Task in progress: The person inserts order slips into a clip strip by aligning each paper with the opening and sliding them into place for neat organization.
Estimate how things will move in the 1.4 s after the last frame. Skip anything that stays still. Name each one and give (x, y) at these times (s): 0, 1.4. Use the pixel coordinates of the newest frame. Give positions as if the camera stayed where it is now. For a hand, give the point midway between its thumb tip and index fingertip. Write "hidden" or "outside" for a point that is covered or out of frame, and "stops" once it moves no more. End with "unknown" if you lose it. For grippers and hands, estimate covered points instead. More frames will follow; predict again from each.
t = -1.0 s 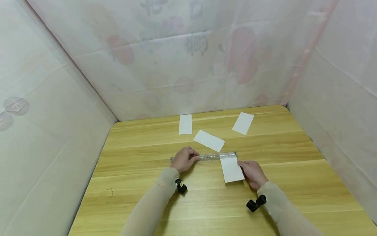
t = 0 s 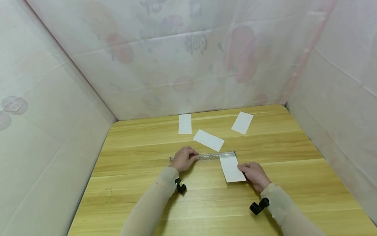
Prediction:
right hand: (244, 169) (244, 150)

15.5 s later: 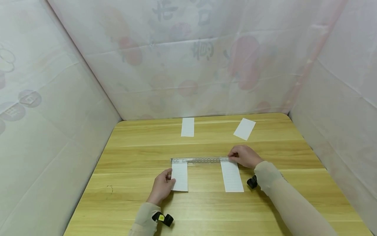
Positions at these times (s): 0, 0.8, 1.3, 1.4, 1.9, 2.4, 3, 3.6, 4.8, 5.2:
white paper slip: (180, 175) (182, 175) (183, 174) (183, 174) (184, 174) (185, 175) (185, 174) (186, 174) (189, 174) (191, 174)
left hand: (178, 175) (180, 175) (181, 174) (181, 174) (182, 175) (183, 174) (184, 174) (183, 170) (187, 171) (189, 171)

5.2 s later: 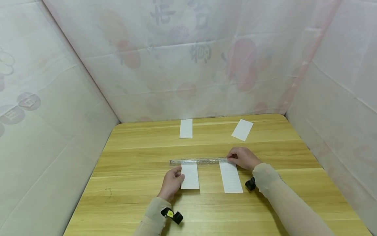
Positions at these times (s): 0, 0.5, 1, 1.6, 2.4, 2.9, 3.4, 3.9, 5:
white paper slip: (190, 175) (191, 175) (193, 174) (195, 174) (198, 175) (202, 175) stops
left hand: (188, 172) (189, 171) (192, 171) (193, 170) (196, 171) (199, 171) (200, 172) (201, 172) (200, 176)

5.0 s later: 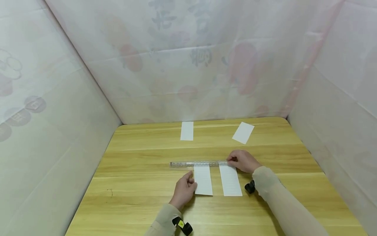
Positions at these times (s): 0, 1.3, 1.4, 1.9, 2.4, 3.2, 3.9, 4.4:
left hand: (199, 178) (202, 177) (202, 177) (203, 177) (204, 177) (206, 177) stops

